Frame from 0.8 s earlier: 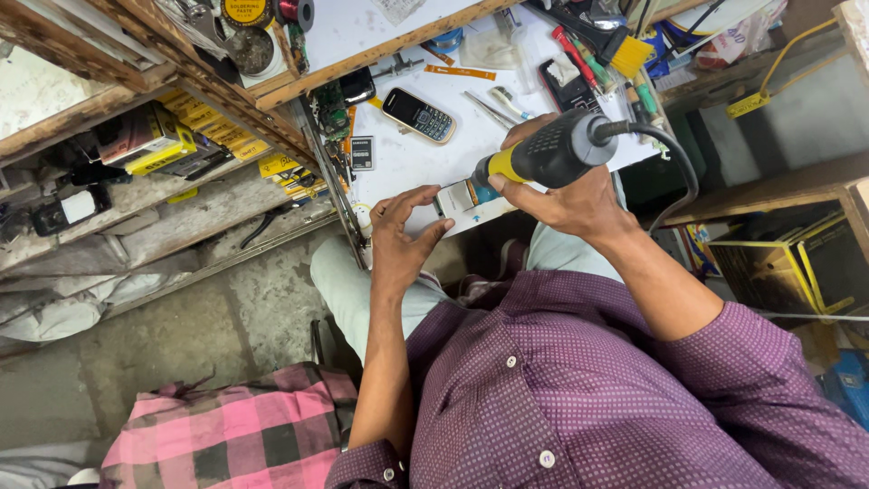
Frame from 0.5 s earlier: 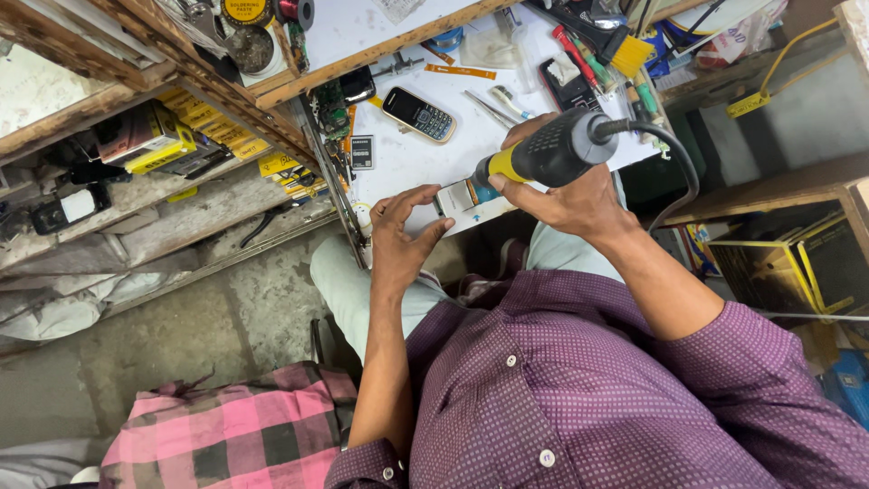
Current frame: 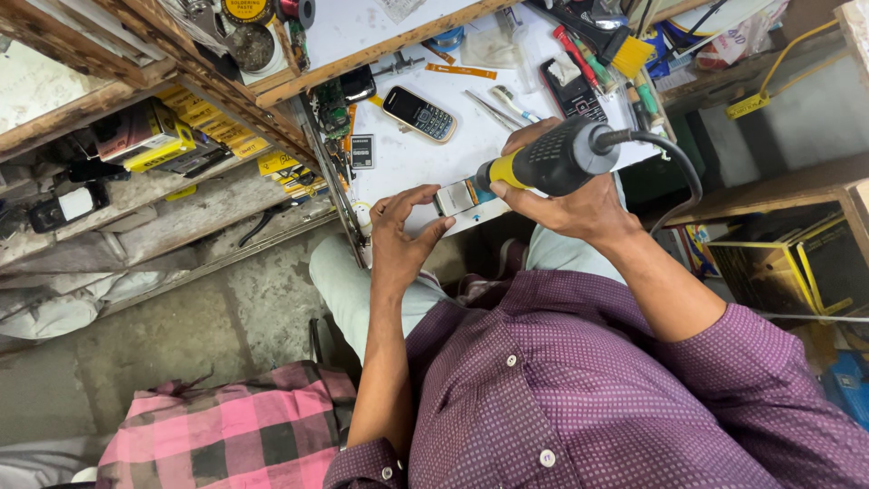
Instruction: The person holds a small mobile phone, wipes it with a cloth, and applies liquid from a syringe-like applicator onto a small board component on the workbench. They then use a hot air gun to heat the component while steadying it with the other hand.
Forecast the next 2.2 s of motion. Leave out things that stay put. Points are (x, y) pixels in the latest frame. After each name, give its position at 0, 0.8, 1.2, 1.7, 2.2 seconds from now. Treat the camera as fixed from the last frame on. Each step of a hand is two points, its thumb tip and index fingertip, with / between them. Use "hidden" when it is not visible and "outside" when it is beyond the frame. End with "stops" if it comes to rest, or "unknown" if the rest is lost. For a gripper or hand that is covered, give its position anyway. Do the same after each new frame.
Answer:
black and yellow hot air gun: (553, 159) (576, 172) (589, 155) (586, 154) (581, 153)
right hand: (497, 189)/(511, 159) (512, 190)/(521, 166) (523, 181)/(534, 148) (520, 179)/(529, 145) (519, 180)/(526, 147)

